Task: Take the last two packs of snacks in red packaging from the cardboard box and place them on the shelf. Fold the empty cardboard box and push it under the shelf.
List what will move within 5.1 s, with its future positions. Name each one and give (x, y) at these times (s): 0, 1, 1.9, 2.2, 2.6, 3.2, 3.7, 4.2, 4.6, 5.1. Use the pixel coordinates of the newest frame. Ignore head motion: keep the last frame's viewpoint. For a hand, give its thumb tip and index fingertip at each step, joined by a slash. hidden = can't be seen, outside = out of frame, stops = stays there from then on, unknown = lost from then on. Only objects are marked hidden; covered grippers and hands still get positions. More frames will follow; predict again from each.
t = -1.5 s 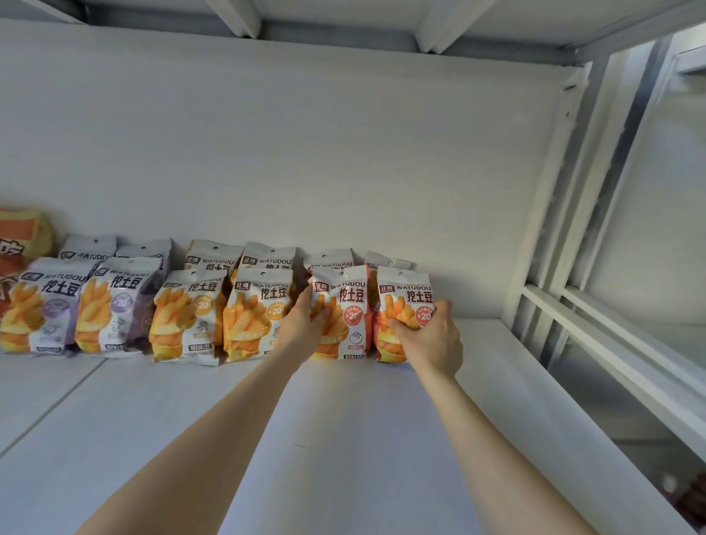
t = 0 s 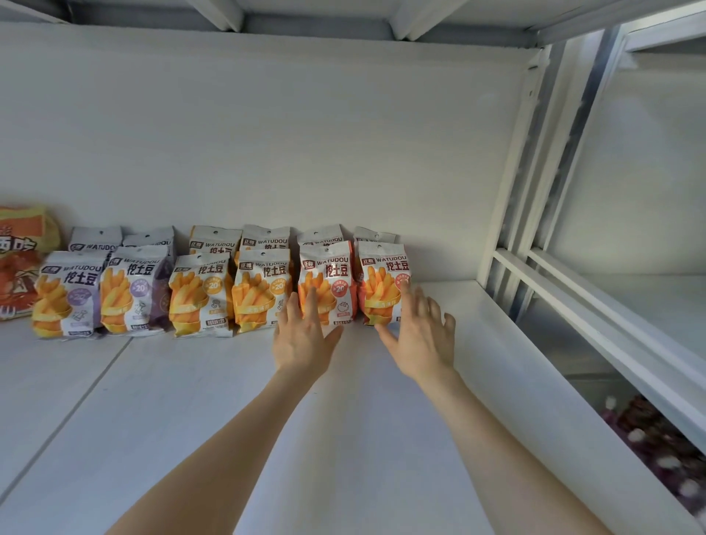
left hand: (342, 321)/(308, 281) outside/(389, 525) unknown
right hand: (378, 321)/(407, 283) outside unknown

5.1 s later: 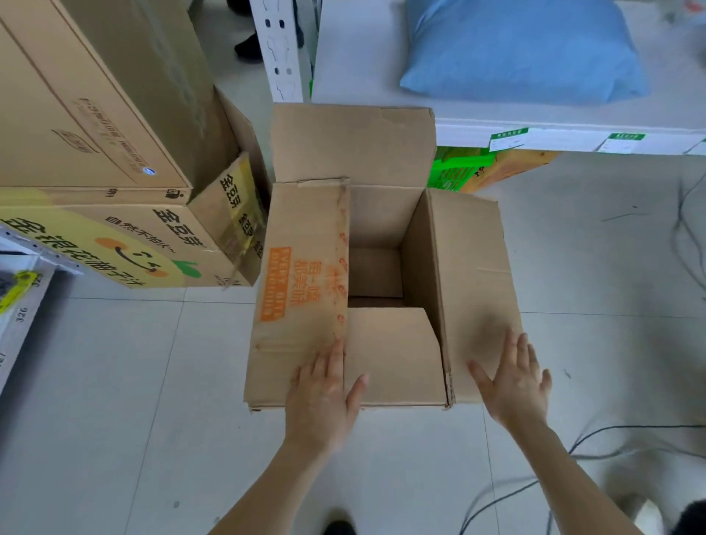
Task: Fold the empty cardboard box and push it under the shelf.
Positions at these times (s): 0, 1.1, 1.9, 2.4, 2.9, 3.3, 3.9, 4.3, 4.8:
left hand: (364, 369)/(339, 345) (295, 436)/(270, 399) (243, 405)/(226, 363) (248, 400)/(229, 361) (261, 243)/(219, 200) (271, 193)/(231, 140) (266, 198)/(212, 147) (251, 258)/(197, 213) (238, 314)/(216, 290)
right hand: (471, 358)/(516, 329) (481, 418)/(520, 414) (296, 432)/(322, 380) (302, 410)/(328, 372) (343, 240)/(385, 202) (344, 203)/(390, 168) (344, 198)/(386, 178) (345, 245)/(386, 238) (351, 308)/(378, 290)

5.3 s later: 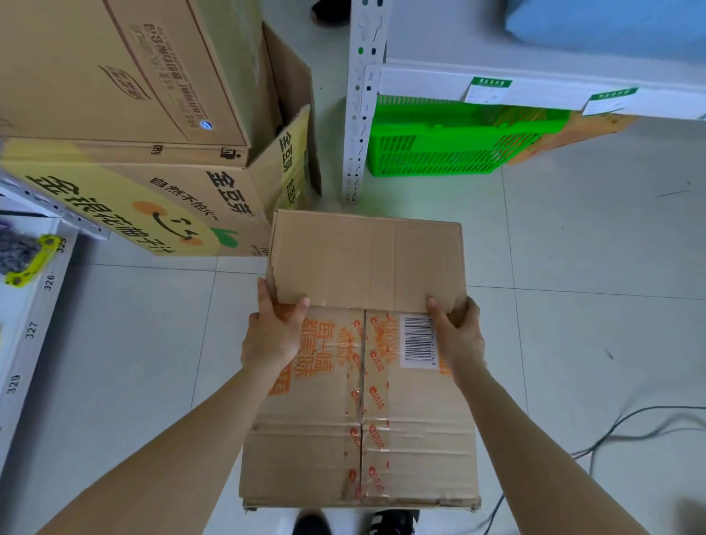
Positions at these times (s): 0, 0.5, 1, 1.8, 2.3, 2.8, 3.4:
brown cardboard box with orange print: (363, 355) (363, 355) (363, 355) (363, 355) (363, 355) (363, 355) outside
left hand: (305, 296)/(260, 276) (368, 257)/(329, 239) (505, 225)/(464, 213) (643, 216)/(599, 201) (693, 226)/(652, 207) (698, 226)/(654, 206) outside/(641, 217)
right hand: (431, 296)/(458, 294) (496, 267)/(518, 264) (615, 242)/(631, 239) outside outside outside outside

